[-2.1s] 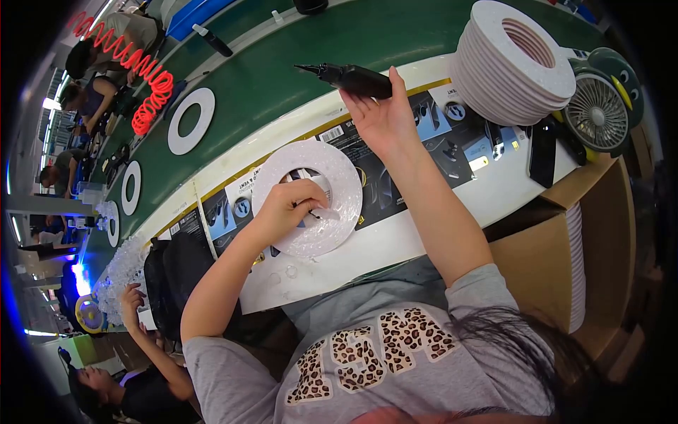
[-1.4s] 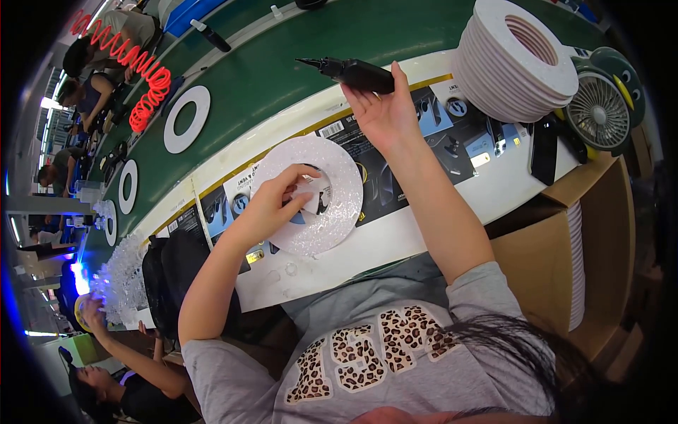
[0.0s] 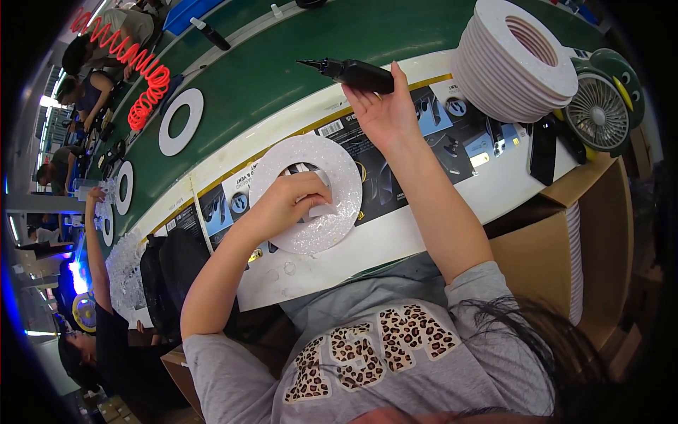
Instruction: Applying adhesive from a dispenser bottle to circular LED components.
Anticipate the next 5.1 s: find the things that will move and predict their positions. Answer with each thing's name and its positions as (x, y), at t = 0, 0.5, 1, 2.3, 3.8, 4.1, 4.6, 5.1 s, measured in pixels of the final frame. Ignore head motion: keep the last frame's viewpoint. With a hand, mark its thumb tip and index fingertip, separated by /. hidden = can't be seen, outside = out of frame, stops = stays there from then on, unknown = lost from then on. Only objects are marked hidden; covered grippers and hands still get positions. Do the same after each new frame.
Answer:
black adhesive dispenser bottle: (363, 76) (364, 77) hidden (364, 77) (368, 63) (377, 79) (382, 111) (363, 134)
small white wipe: (321, 209) (319, 211) (316, 213) (260, 238) hidden hidden hidden hidden
left hand: (322, 203)/(325, 201) (319, 204)/(324, 202) (317, 205)/(321, 205) (257, 230)/(258, 225) (290, 331)/(278, 331) (239, 219)/(240, 228) (213, 141)/(227, 146) (222, 144)/(234, 150)

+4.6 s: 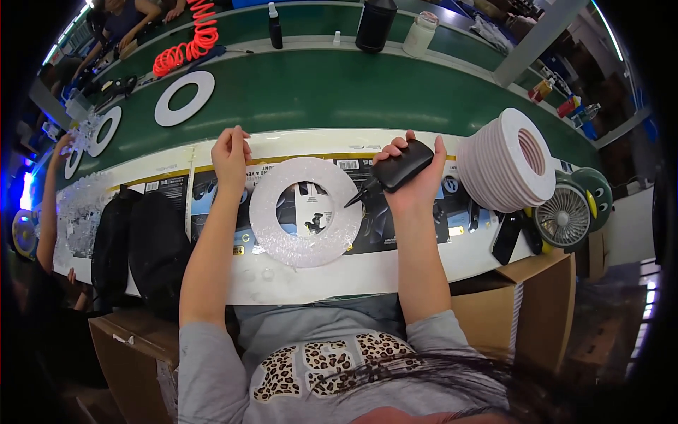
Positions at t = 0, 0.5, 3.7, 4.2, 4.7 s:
black adhesive dispenser bottle: (400, 167) (390, 180) (393, 168) stops
left hand: (237, 126)/(246, 137) (243, 133)/(251, 144) (249, 134)/(255, 146) stops
right hand: (433, 138)/(411, 135) (434, 151)/(401, 145) (423, 152)/(410, 137) stops

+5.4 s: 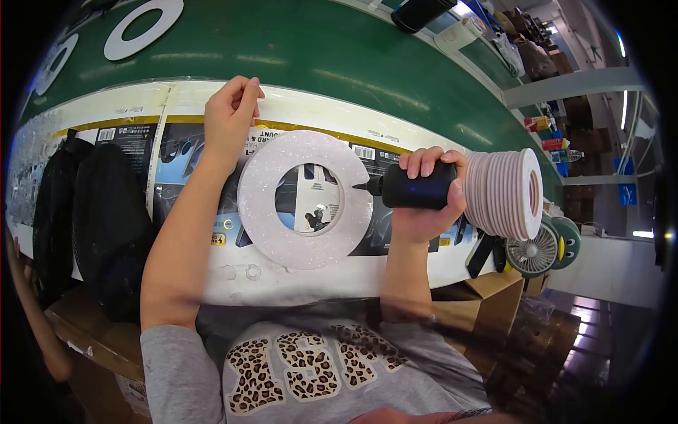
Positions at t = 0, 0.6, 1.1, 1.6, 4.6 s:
black adhesive dispenser bottle: (415, 185) (414, 185) (414, 184) (427, 179) (385, 112)
right hand: (458, 186)/(445, 161) (455, 183)/(442, 158) (456, 182)/(442, 158) (475, 175)/(460, 154) (431, 77)/(403, 87)

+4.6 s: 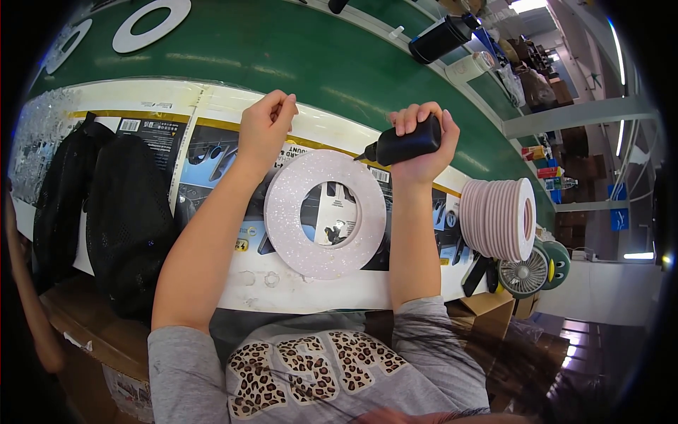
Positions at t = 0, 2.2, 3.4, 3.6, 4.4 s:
black adhesive dispenser bottle: (406, 142) (411, 171) (473, 177) (460, 171) (368, 153)
white circular LED ring: (326, 213) (326, 213) (305, 89) (280, 55) (280, 55)
left hand: (294, 99)/(292, 116) (295, 99)/(293, 116) (286, 75)/(269, 59) (268, 46)/(247, 42) (279, 96)/(275, 110)
right hand: (448, 114)/(424, 121) (454, 143)/(429, 152) (511, 166)/(501, 167) (501, 155)/(488, 156) (410, 115)/(383, 129)

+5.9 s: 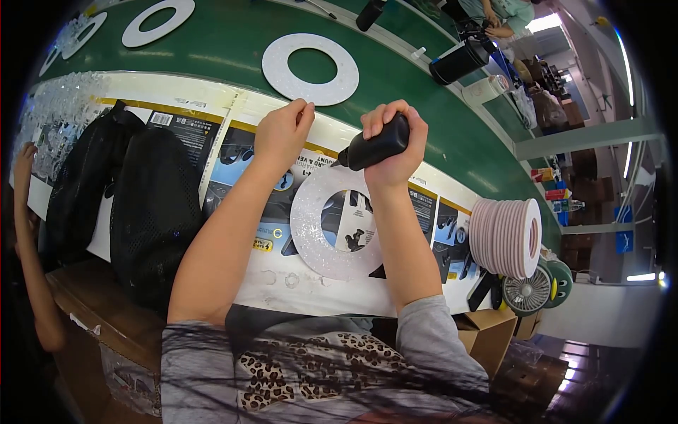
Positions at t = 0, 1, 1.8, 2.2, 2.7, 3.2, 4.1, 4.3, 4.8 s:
black adhesive dispenser bottle: (376, 145) (350, 160) (376, 177) (366, 182) (373, 181) (363, 218) (375, 230) (372, 235) (363, 236)
right hand: (417, 109)/(389, 120) (390, 115)/(362, 133) (424, 137)/(394, 152) (409, 144)/(381, 162) (418, 145)/(389, 160) (407, 183)/(378, 202) (430, 202)/(397, 215) (423, 208)/(392, 223) (409, 207)/(383, 225)

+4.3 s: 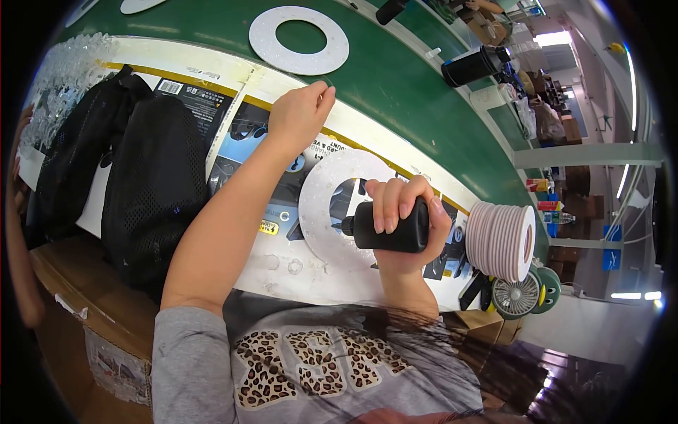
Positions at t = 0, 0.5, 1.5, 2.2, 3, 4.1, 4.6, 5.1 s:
black adhesive dispenser bottle: (388, 225) (379, 225) (360, 236) (374, 222) (357, 211) (400, 254) (419, 256) (415, 258)
right hand: (441, 202)/(409, 214) (427, 200)/(399, 215) (409, 211)/(379, 228) (433, 194)/(399, 209) (408, 179)/(375, 196) (451, 240)/(422, 250) (472, 243)/(445, 254) (465, 247)/(436, 256)

